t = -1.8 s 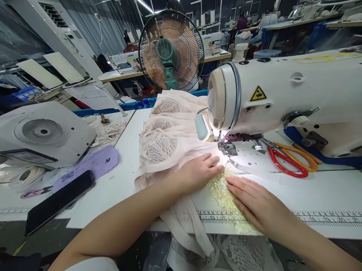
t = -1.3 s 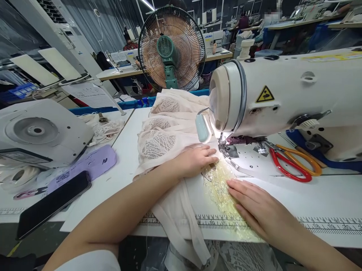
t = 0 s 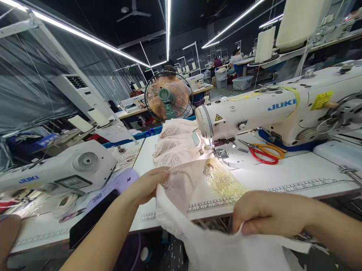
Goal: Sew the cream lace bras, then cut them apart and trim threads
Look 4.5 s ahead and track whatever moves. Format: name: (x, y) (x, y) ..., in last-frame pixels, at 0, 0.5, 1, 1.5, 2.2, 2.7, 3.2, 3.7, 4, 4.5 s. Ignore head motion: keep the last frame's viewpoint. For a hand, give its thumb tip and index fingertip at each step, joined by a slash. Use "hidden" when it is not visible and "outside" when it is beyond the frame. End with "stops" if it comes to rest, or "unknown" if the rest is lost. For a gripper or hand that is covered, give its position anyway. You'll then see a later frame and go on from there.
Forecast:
cream lace bra: (189, 203) (185, 177) (186, 173) (182, 171) (183, 169) (183, 168) (183, 167) (181, 162) (180, 161) (178, 160)
left hand: (173, 173)/(175, 173) (166, 162)/(166, 159) (208, 148)/(205, 152) (217, 174)/(215, 164) (219, 174)/(216, 164) (220, 168)/(215, 159) (219, 168)/(215, 161) (214, 164)/(212, 157) (215, 164)/(215, 163) (213, 163)/(215, 163)
right hand: (235, 227)/(234, 237) (217, 170)/(213, 173) (212, 180)/(205, 174) (215, 179)/(210, 177) (225, 183)/(219, 179) (225, 178)/(219, 173) stops

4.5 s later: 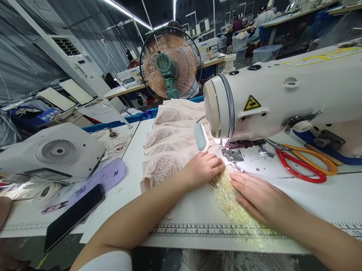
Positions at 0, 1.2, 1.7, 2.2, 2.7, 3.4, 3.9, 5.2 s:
cream lace bra: (173, 162) (175, 147) (171, 133) stops
cream lace bra: (229, 261) (229, 261) outside outside (177, 183) (177, 182) (175, 178) (174, 176)
left hand: (221, 170)/(224, 168) (185, 173)/(182, 160) outside outside (143, 185)/(145, 176) (233, 191)/(226, 174) (231, 179)/(224, 163) (215, 185)/(224, 176)

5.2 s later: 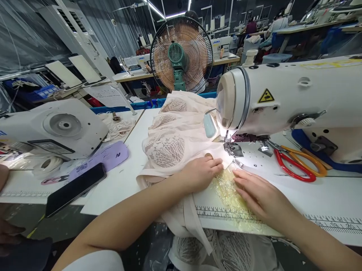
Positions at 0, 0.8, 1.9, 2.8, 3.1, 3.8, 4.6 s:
cream lace bra: (175, 163) (174, 156) (209, 208) (183, 164) (180, 164) (180, 162) (180, 153)
left hand: (214, 173)/(223, 167) (214, 155)/(215, 154) unknown
right hand: (240, 189)/(231, 182) (240, 187)/(231, 181) (247, 214)/(247, 216) (219, 178)/(214, 169) (221, 177)/(215, 167) (235, 187)/(228, 175) (230, 179)/(224, 166)

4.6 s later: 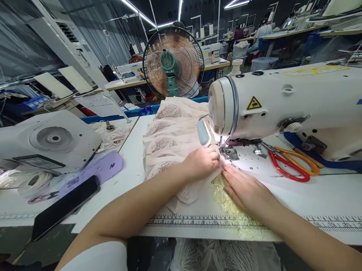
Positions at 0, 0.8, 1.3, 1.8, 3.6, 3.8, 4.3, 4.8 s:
cream lace bra: (175, 162) (173, 158) (170, 156) (168, 147) (173, 128) stops
cream lace bra: (222, 256) (222, 256) (222, 256) (222, 256) (243, 264) (188, 191) (177, 177) (175, 166)
left hand: (220, 165)/(216, 167) (215, 162)/(219, 160) (209, 159)/(210, 158) (184, 171)/(183, 157) (171, 259)/(179, 239) (130, 201)/(139, 204) (217, 182)/(220, 177) (224, 176)/(222, 163)
right hand: (228, 184)/(221, 172) (233, 188)/(225, 176) (243, 212)/(230, 198) unknown

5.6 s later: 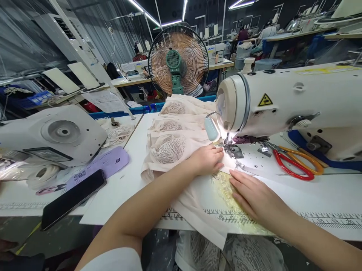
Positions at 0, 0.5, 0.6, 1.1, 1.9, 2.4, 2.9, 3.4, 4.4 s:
cream lace bra: (178, 160) (180, 163) (179, 162) (180, 162) (177, 158) (186, 168) (187, 172) (186, 169) (190, 171)
left hand: (224, 165)/(223, 156) (223, 177)/(227, 172) (224, 177)/(226, 170) (223, 173)/(225, 167) (215, 157)/(215, 152) unknown
right hand: (235, 193)/(228, 181) (239, 192)/(228, 183) (241, 191)/(230, 184) (242, 190)/(232, 185) (222, 219)/(215, 206) (229, 222)/(223, 221) (247, 177)/(246, 173) (222, 186)/(222, 175) (217, 186)/(211, 170)

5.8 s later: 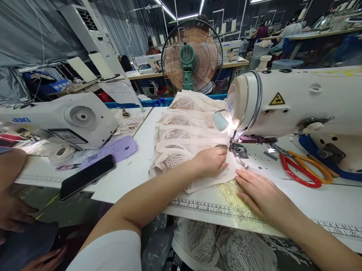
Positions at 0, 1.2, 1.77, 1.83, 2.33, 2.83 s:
cream lace bra: (189, 157) (187, 152) (186, 147) (186, 147) (184, 149) (182, 145)
left hand: (227, 165)/(226, 158) (230, 167)/(230, 155) (227, 159)/(228, 151) (227, 156)/(227, 152) (226, 166)/(231, 164) (226, 157)/(229, 157)
right hand: (240, 192)/(233, 179) (240, 189)/(234, 178) (236, 184)/(232, 170) (236, 183)/(232, 169) (239, 183)/(233, 170) (240, 185)/(233, 174)

